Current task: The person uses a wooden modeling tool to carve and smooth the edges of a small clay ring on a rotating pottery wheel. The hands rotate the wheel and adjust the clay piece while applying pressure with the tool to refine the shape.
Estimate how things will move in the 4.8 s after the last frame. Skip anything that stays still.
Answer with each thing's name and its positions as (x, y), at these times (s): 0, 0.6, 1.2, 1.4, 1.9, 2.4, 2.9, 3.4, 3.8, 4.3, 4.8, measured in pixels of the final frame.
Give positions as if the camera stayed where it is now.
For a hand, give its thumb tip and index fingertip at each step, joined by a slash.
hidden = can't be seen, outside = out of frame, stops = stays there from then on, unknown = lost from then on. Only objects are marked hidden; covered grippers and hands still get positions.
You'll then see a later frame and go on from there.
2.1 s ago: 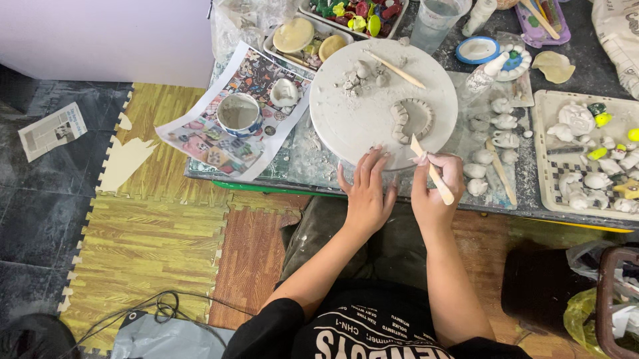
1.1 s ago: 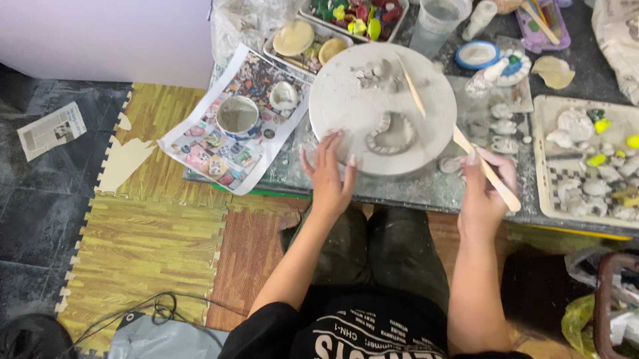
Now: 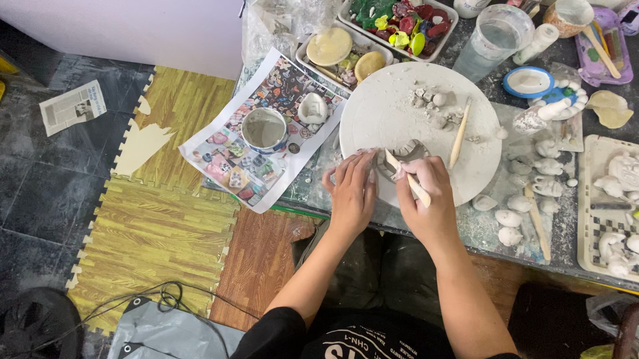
flat wooden modeling tool: (408, 178) (419, 175) (422, 165) (460, 163) (430, 184) (439, 187) (432, 187) (430, 179) (493, 187) (434, 175) (421, 168)
left hand: (372, 180)/(370, 152) (369, 183)/(369, 152) (369, 184)/(372, 153) (371, 183)/(369, 151) (379, 191)/(378, 160) (380, 190)/(376, 161) (382, 190)/(377, 160) (381, 187)/(377, 156) (369, 166)/(371, 144) (368, 148)/(377, 132) (370, 148)/(378, 134)
right hand: (401, 174)/(406, 170) (411, 173)/(413, 167) (415, 169)/(411, 160) (450, 162)/(454, 159) (423, 177)/(431, 177) (429, 176)/(436, 176) (426, 182)/(434, 180) (425, 178)/(428, 178) (485, 184)/(491, 178) (428, 173)/(432, 167) (415, 166)/(420, 160)

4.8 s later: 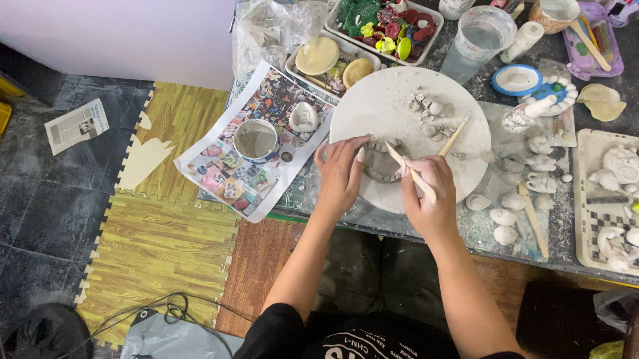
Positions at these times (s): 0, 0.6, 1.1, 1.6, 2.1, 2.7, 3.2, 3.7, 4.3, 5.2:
flat wooden modeling tool: (410, 172) (425, 164) (455, 155) (433, 164) (431, 159) (434, 162) (462, 160) (475, 159) (479, 172) (520, 198)
left hand: (361, 154)/(367, 139) (358, 154)/(367, 138) (359, 151)/(367, 139) (357, 153)/(367, 138) (357, 152)/(366, 137) (359, 151)/(366, 138) (358, 150)/(364, 135) (378, 186)/(357, 134) (384, 192)/(360, 138) (380, 181)/(365, 146)
right hand: (405, 169)/(409, 164) (419, 161)/(421, 153) (442, 150)/(440, 149) (425, 157)/(433, 161) (422, 154)/(424, 155) (426, 155)/(430, 157) (457, 147)/(456, 151) (476, 154)/(479, 156) (479, 170)/(481, 169) (532, 195)/(518, 196)

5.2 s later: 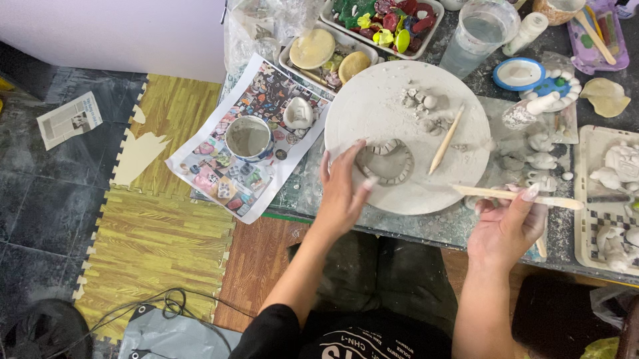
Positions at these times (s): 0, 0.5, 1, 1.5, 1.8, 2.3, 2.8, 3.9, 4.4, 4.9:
flat wooden modeling tool: (517, 196) (501, 197) (488, 199) (455, 216) (448, 220) (436, 222) (440, 223) (471, 219) (465, 221) (455, 220)
notched gray clay ring: (385, 162) (375, 149) (379, 157) (409, 166) (410, 166) (410, 167) (409, 166) (417, 169) stops
left hand: (376, 179)/(360, 142) (339, 137)/(356, 118) (344, 155)/(352, 136) (391, 204)/(374, 170) (391, 204)/(375, 170) (392, 204)/(376, 170) (394, 205)/(377, 172) (410, 209)/(404, 165) (411, 210)/(421, 170) (412, 210)/(431, 171)
right hand: (530, 194)/(515, 194) (512, 194)/(506, 194) (486, 197)/(491, 196) (449, 213)/(455, 210) (443, 216)/(449, 214) (433, 222)/(439, 220) (436, 220)/(442, 215) (469, 214)/(466, 206) (449, 207)/(457, 206) (440, 206)/(447, 204)

